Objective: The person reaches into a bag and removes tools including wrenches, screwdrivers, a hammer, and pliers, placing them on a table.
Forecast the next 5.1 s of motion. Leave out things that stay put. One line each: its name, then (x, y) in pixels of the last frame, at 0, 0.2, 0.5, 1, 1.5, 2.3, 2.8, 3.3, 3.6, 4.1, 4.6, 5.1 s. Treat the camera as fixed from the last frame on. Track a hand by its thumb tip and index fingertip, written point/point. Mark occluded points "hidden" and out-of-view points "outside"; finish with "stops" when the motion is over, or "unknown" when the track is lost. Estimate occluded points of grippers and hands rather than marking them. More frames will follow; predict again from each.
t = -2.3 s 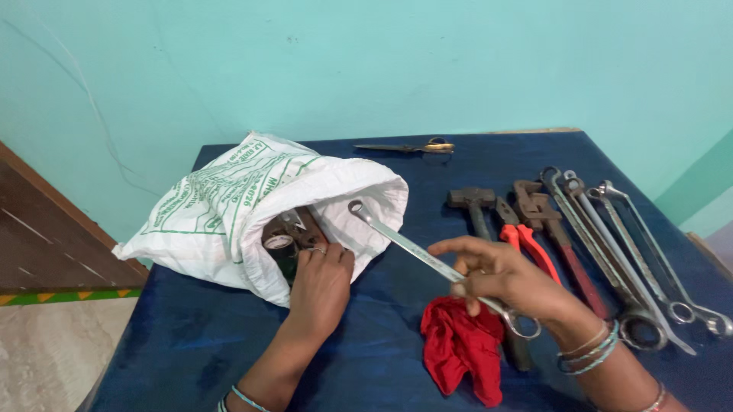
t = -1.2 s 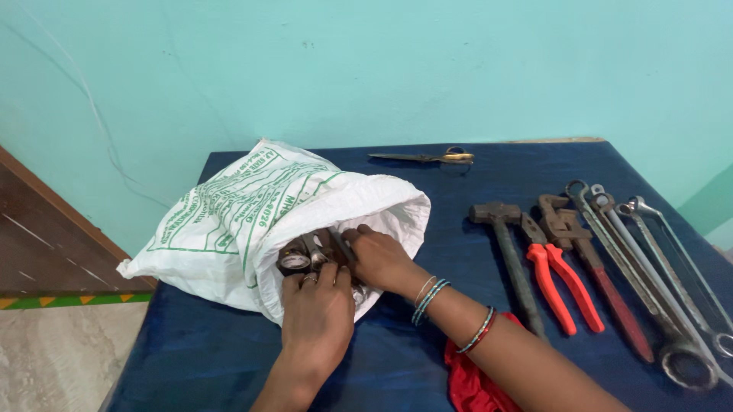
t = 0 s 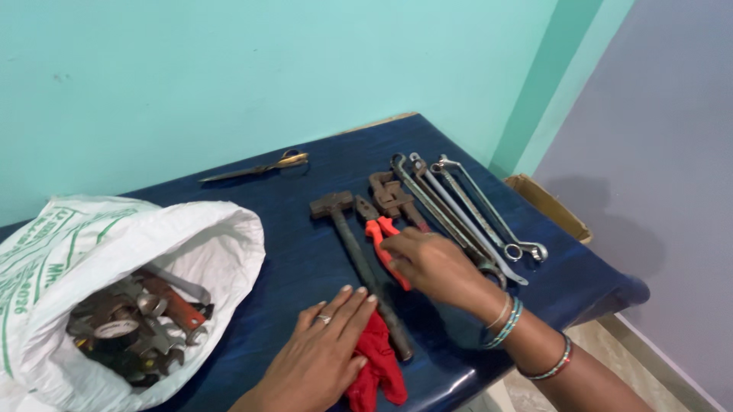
chrome offset ring spanner: (490, 206) (490, 206) (481, 200) (454, 194) (329, 317) hidden hidden hidden hidden hidden hidden hidden
large dark ring spanner: (442, 217) (442, 217) (442, 217) (442, 217) (442, 217) (442, 217) (442, 217) (442, 217) (442, 217) (436, 217) (403, 253) (310, 322)
left hand: (362, 364)/(367, 299) (406, 340)/(408, 281) (428, 344)/(429, 285) (404, 339)/(398, 290) (305, 330)/(309, 296) (165, 321)/(146, 295) (232, 322)/(220, 283) (368, 340)/(365, 288) (435, 344)/(430, 288) (429, 348)/(419, 292) (401, 340)/(403, 280) (290, 328)/(302, 305)
right hand: (391, 264)/(384, 245) (467, 232)/(458, 221) (507, 234)/(507, 212) (481, 229)/(477, 227) (338, 333)/(327, 318) (162, 286)/(164, 279) (241, 312)/(235, 297) (427, 252)/(422, 234) (453, 255)/(462, 232) (453, 239)/(456, 232) (444, 286)/(433, 261) (371, 353)/(357, 329)

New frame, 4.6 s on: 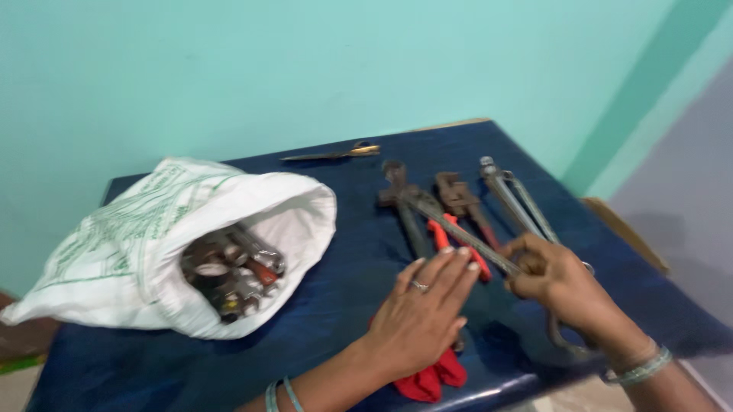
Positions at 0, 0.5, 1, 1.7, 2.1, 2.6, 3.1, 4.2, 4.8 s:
large dark ring spanner: (472, 244) (372, 293) (283, 255) hidden hidden hidden hidden hidden hidden
dull steel offset ring spanner: (515, 215) (515, 215) (515, 215) (515, 215) (515, 215) (515, 215) (520, 225) (402, 303) (250, 260)
left hand: (462, 324)/(473, 267) (357, 294)/(370, 275) (263, 257)/(268, 245) (242, 262)/(242, 235) (350, 293)/(350, 255) (489, 306)/(486, 249) (497, 337)/(504, 273) (388, 305)/(402, 281) (233, 270)/(238, 240)
right hand: (509, 283)/(500, 257) (428, 332)/(416, 309) (301, 280)/(307, 272) (254, 286)/(252, 254) (367, 292)/(360, 264) (532, 251)/(534, 228) (531, 258)/(538, 255) (440, 321)/(430, 307) (279, 285)/(275, 279)

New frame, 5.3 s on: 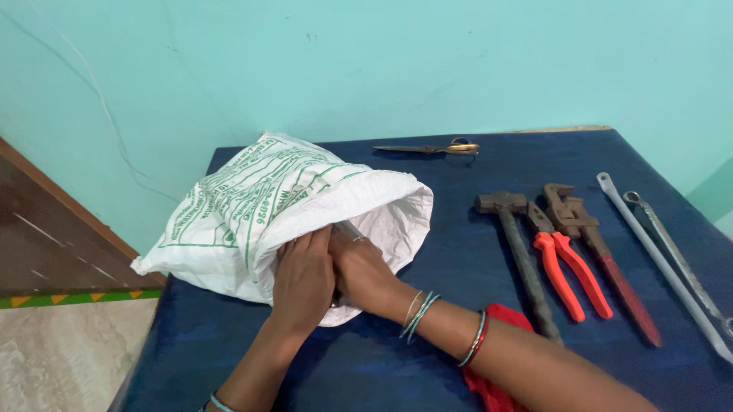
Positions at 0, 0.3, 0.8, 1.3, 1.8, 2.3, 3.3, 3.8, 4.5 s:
gray tire lever: (667, 270) (667, 270) (667, 270) (667, 270) (667, 270) (672, 261) (571, 308) (430, 246) hidden
left hand: (323, 254)/(325, 216) (339, 259)/(344, 220) (460, 335)/(472, 286) (623, 351)/(626, 284) (678, 373)/(684, 311) (667, 371)/(679, 301) (525, 338)/(541, 281) (410, 264)/(405, 222) (398, 269)/(385, 218)
right hand: (331, 270)/(323, 247) (343, 286)/(336, 246) (481, 331)/(475, 295) (627, 313)/(626, 292) (712, 317)/(718, 293) (688, 310)/(708, 301) (613, 345)/(601, 338) (439, 267)/(431, 242) (395, 238)/(386, 216)

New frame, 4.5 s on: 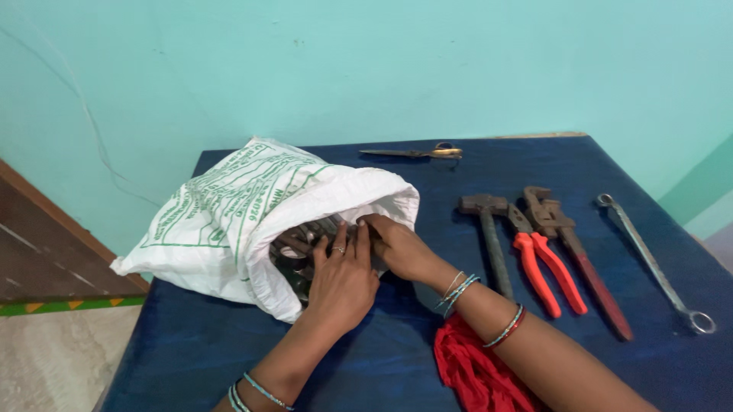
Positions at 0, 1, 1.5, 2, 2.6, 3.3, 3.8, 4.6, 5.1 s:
slim steel ring spanner: (653, 261) (653, 261) (653, 261) (653, 261) (661, 262) (647, 268) (486, 283) hidden hidden
left hand: (373, 273)/(360, 223) (381, 272)/(378, 248) (424, 284)/(419, 247) (603, 333)/(606, 274) (624, 369)/(626, 310) (597, 368)/(601, 295) (486, 365)/(488, 291) (373, 285)/(343, 231) (373, 289)/(351, 234)
right hand: (371, 243)/(362, 222) (393, 270)/(378, 235) (455, 301)/(440, 274) (622, 276)/(622, 250) (668, 322)/(676, 285) (667, 302)/(631, 283) (531, 338)/(507, 313) (352, 228)/(349, 223) (367, 231)/(358, 220)

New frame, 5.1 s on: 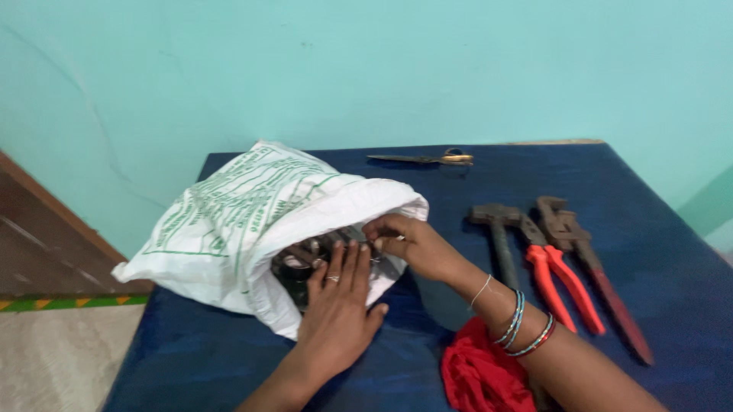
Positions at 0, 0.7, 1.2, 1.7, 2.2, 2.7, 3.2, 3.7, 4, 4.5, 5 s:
dark hammer: (505, 259) (505, 259) (505, 259) (524, 277) (539, 273) (468, 291) (434, 281) (386, 247) (378, 228) (367, 209) (355, 215)
red cloth: (484, 370) (484, 370) (523, 393) (517, 398) (492, 392) stops
left hand: (384, 308)/(362, 249) (437, 345)/(442, 277) (547, 366)/(544, 333) (532, 338)/(515, 353) (510, 316)/(507, 303) (476, 300)/(512, 288) (429, 262)/(445, 263) (368, 224)/(389, 227) (362, 220)/(380, 227) (347, 204)/(356, 196) (335, 198)/(353, 201)
right hand: (379, 245)/(369, 233) (532, 275)/(520, 259) (536, 303)/(535, 273) (536, 308)/(537, 260) (566, 303)/(530, 274) (574, 384)/(505, 324) (503, 351)/(476, 320) (409, 276)/(391, 259) (380, 235)/(372, 233) (374, 225)/(366, 212) (367, 235)/(370, 218)

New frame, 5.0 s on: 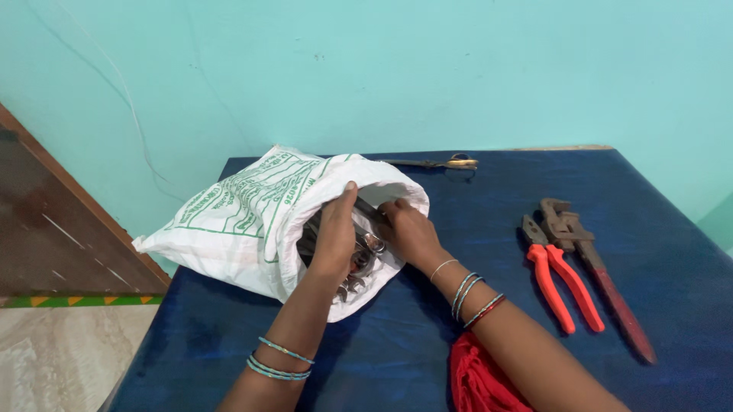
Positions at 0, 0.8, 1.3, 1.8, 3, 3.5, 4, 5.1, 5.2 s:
dark hammer: (369, 211) (403, 214) stops
red-handled pliers: (551, 262) (551, 262) (551, 265) (542, 252) (422, 242) (403, 216) (371, 223) (381, 221) (381, 221)
left hand: (350, 185)/(367, 192) (437, 238)/(439, 225) (532, 294)/(522, 271) (549, 298)/(524, 260) (434, 239)/(448, 244) (398, 212)/(398, 202) (345, 182)/(359, 179) (354, 189)/(367, 204) (365, 190)/(375, 194)
right hand: (380, 228)/(383, 213) (456, 241)/(454, 216) (573, 266)/(582, 263) (561, 255)/(565, 260) (473, 254)/(463, 266) (412, 211)/(412, 221) (393, 224)/(394, 221) (407, 223)/(396, 189) (417, 232)/(407, 198)

